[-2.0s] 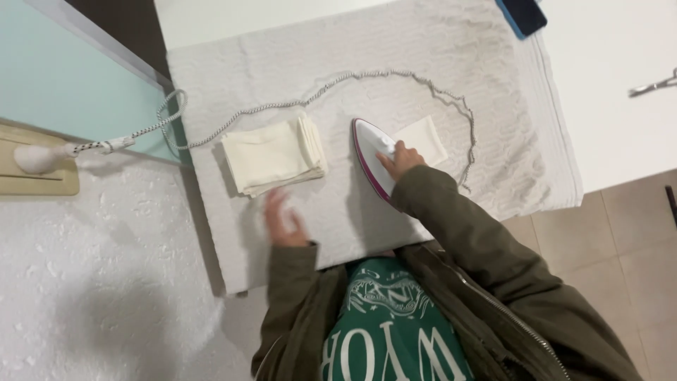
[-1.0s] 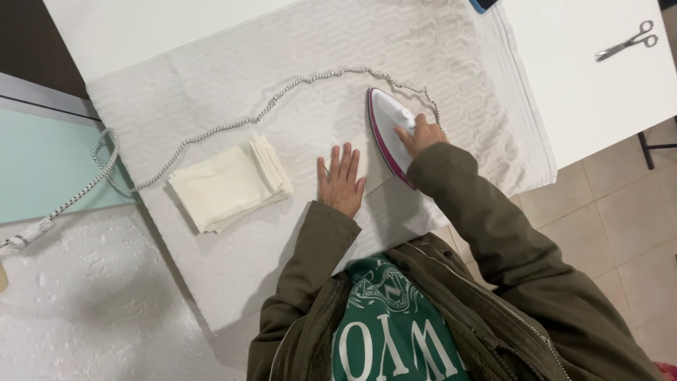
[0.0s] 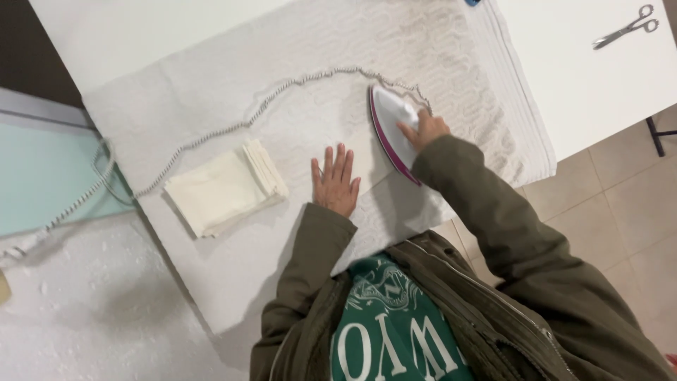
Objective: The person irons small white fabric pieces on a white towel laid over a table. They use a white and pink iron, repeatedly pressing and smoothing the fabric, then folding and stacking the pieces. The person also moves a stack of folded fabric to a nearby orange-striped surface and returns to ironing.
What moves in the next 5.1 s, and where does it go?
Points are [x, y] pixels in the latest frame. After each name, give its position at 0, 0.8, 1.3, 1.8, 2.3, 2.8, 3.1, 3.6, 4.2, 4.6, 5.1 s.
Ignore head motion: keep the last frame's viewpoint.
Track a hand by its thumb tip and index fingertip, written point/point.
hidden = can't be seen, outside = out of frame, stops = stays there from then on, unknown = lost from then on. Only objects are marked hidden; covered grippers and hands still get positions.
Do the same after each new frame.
white and pink iron: [397, 130] [380, 125] [364, 145] [356, 143] [352, 145] [360, 151] [365, 151] [354, 144] [367, 154] [362, 147] [364, 149]
left hand: [359, 179]/[350, 151] [330, 204]/[323, 181] [340, 200]/[326, 172] [348, 202]/[337, 171] stops
right hand: [399, 127]/[418, 120] [382, 127]/[403, 123] [367, 143]/[385, 136] [360, 147]/[381, 139] [354, 150]/[376, 142] [362, 151]/[384, 144] [368, 150]/[389, 145] [358, 147]/[382, 144] [366, 150]/[389, 146] stops

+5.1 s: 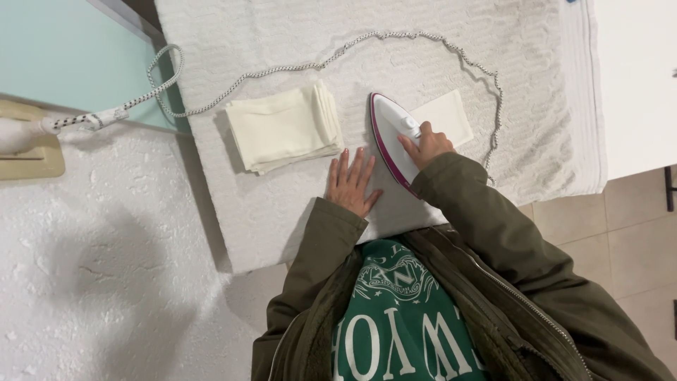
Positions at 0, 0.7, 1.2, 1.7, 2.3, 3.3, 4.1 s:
white and pink iron: [398, 139] [389, 132] [393, 142] [386, 128] [389, 123] [405, 118] [420, 111]
left hand: [382, 192]/[371, 157] [382, 190]/[373, 156] [378, 188]/[369, 154] [376, 184]/[366, 151] [370, 184]/[359, 151] [378, 145]/[365, 114] [376, 146]/[364, 116]
right hand: [400, 138]/[421, 136] [396, 135]/[418, 131] [398, 141]/[417, 137] [391, 132]/[412, 127] [396, 124]/[417, 120] [409, 113]/[429, 109] [425, 103]/[445, 103]

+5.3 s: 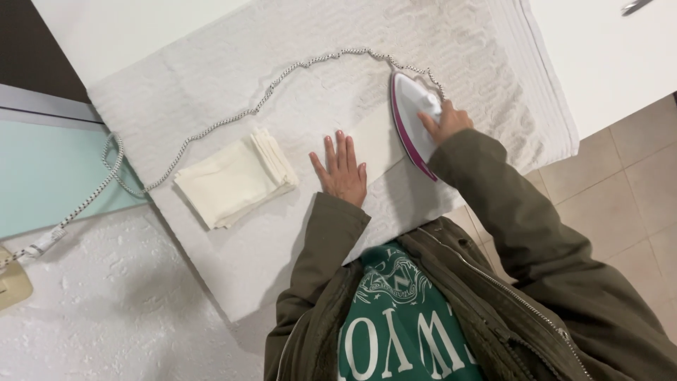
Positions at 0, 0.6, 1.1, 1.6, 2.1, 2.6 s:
white and pink iron: [417, 121] [439, 106] [449, 96] [449, 96] [416, 125] [372, 132]
small white fabric piece: [376, 144] [376, 144] [358, 140] [369, 150] stops
left hand: [364, 163]/[346, 137] [347, 165]/[329, 145] [336, 160]/[332, 157] [340, 194]/[351, 195] [327, 189]/[337, 176] [321, 189]/[329, 180]
right hand: [421, 115]/[443, 107] [442, 102]/[466, 93] [386, 118]/[379, 111] [440, 119]/[438, 114] [424, 120]/[442, 115] [375, 139]/[395, 131]

